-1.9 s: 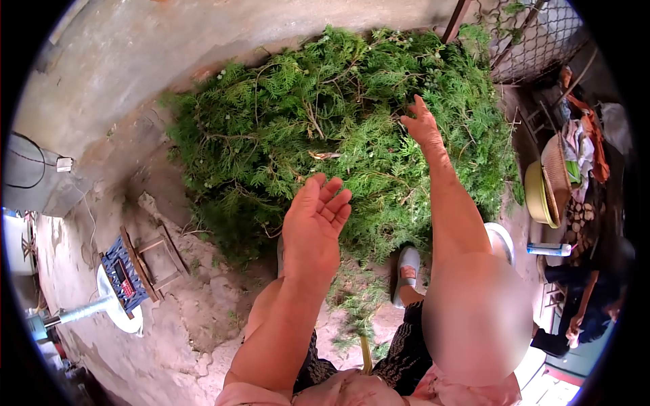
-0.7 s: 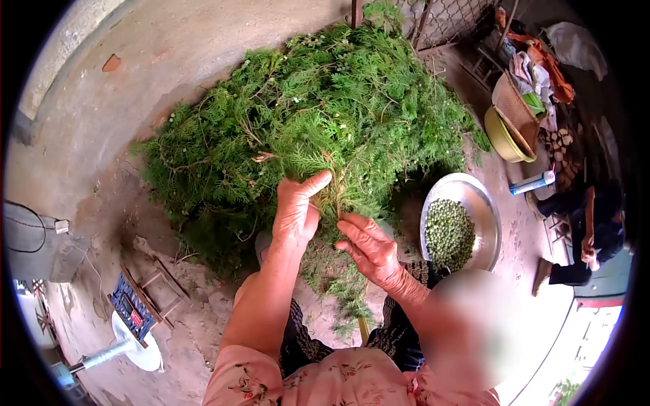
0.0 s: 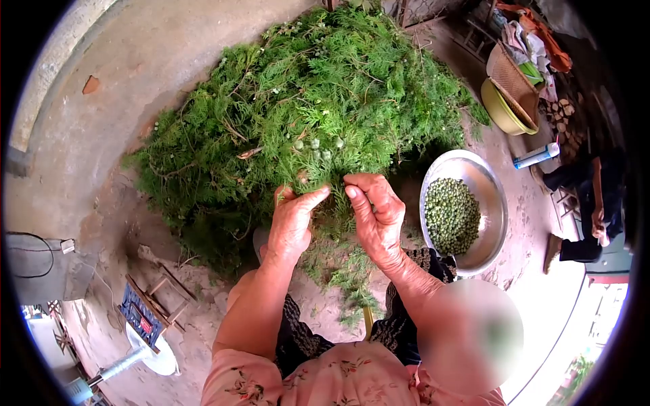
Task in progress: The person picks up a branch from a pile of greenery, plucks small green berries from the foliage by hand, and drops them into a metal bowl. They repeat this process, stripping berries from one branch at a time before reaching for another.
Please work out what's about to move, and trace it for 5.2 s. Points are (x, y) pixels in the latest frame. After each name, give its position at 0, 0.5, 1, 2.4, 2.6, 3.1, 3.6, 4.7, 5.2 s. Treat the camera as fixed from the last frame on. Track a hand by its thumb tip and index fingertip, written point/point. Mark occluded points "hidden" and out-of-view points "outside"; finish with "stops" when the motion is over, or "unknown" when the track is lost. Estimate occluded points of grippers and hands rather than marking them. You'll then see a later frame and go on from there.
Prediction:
small green cypress sprig: (319, 171) (318, 177) (305, 181) (305, 193) (303, 192) (309, 198) (309, 201) stops
left hand: (323, 188)/(312, 176) (327, 202)/(317, 171) (316, 182)/(308, 179) (323, 195)/(320, 188) (321, 193)/(317, 183) (330, 196)/(325, 189) (331, 202)/(324, 197) (322, 199)/(314, 190) (319, 190)/(310, 185)
right hand: (348, 192)/(351, 179) (341, 191)/(341, 174) (340, 187)/(343, 172) (346, 181)/(337, 184) (348, 176)/(344, 174) (337, 187)/(335, 180) (339, 187)/(334, 184) (394, 147)/(380, 153) (337, 187)/(336, 178)

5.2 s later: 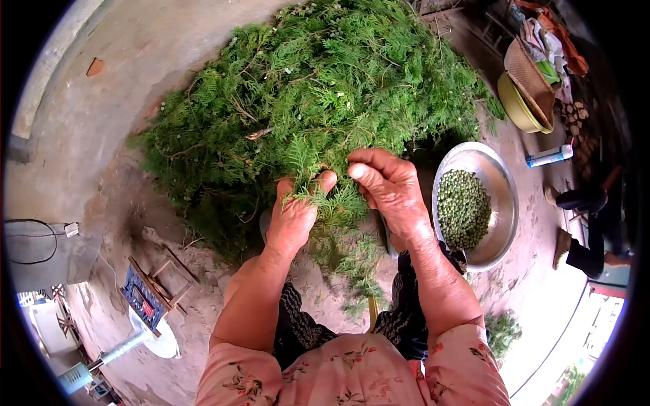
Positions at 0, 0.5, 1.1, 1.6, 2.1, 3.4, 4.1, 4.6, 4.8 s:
small green cypress sprig: (320, 189) (324, 186) (330, 184) (336, 187) (335, 190) (293, 190) (310, 161) (307, 201) (341, 193)
left hand: (333, 173)/(323, 168) (344, 187)/(337, 175) (339, 185)/(336, 165) (337, 185)/(345, 185) (338, 181)/(346, 179) (250, 146)/(258, 137) (321, 177)/(319, 153) (284, 159)/(287, 163) (284, 159)/(282, 155)
right hand: (353, 171)/(351, 162) (390, 142)/(384, 153) (363, 163)/(354, 160) (383, 163)/(374, 169) (358, 177)/(356, 167) (338, 211)/(333, 205) (348, 197)/(342, 191) (333, 223)/(339, 210) (401, 215)/(406, 206)

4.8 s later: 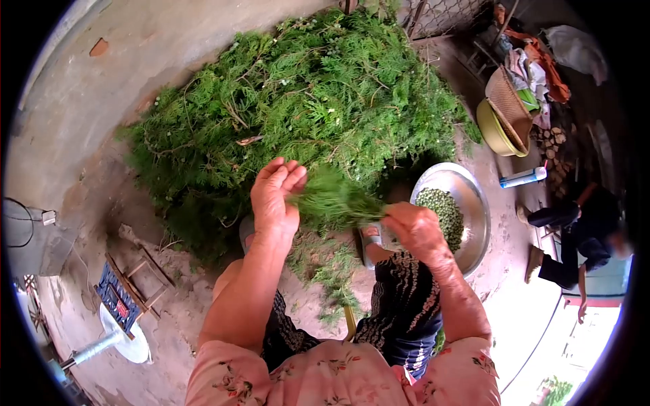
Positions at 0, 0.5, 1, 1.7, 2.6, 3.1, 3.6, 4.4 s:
small green cypress sprig: (333, 200) (450, 359) hidden hidden hidden hidden hidden hidden
bushy cypress branch with berries: hidden hidden hidden (337, 148) (279, 138) (280, 136) (290, 133) (320, 149)
left hand: (282, 164)/(281, 160) (230, 163)/(227, 160) (198, 168)/(200, 165) (251, 165)/(257, 168) (292, 159)/(285, 151) (286, 167)/(275, 158) (309, 170)/(302, 165) (323, 181)/(322, 190)
right hand: (386, 222)/(390, 214) (462, 334)/(468, 331) (347, 160)/(348, 160) (316, 158)/(315, 165) (318, 229)/(321, 231) (320, 190)/(316, 187) (301, 206)/(307, 197) (345, 171)/(342, 158)

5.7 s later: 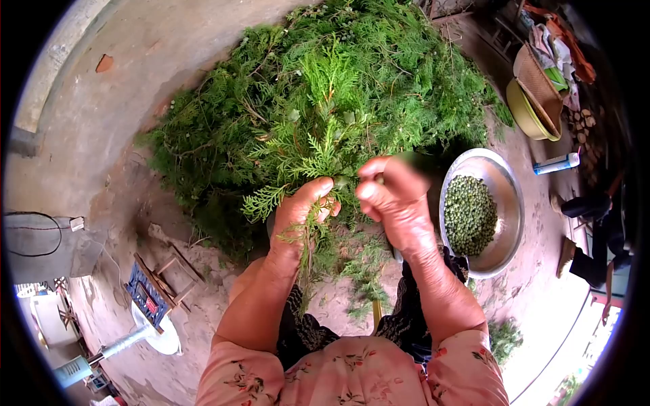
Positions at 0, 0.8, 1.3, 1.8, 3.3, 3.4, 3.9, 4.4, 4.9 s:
bushy cypress branch with berries: (317, 147) (333, 178) (332, 290) (310, 368) (334, 324) (334, 324) (334, 314) (345, 334) (330, 334)
left hand: (324, 180)/(334, 188) (333, 225)/(347, 226) (328, 322)/(340, 317) (327, 390)/(338, 380) (337, 355)/(339, 344) (335, 355)/(340, 343) (334, 349)/(333, 326) (344, 362)/(338, 344) (335, 366)/(330, 348)
right hand: (363, 185)/(365, 171) (395, 207)/(385, 202) (352, 341)/(348, 317) (342, 383)/(349, 384) (350, 372)/(352, 371) (353, 369)/(353, 368) (403, 363)/(408, 352) (386, 346)/(389, 326) (448, 309)/(442, 309)

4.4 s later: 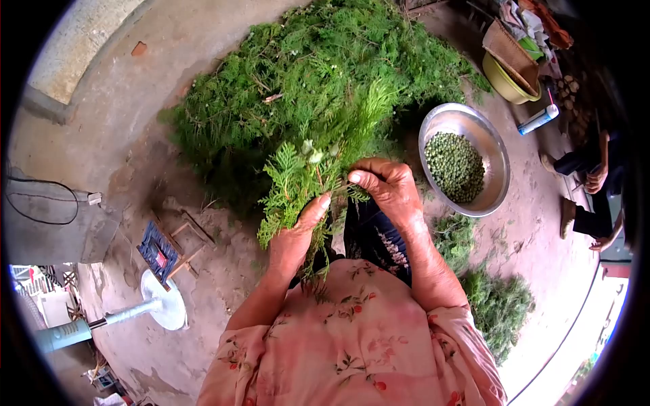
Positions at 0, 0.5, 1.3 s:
right hand: (354, 176)/(356, 166) (403, 148)/(399, 150) (365, 175)/(357, 161)

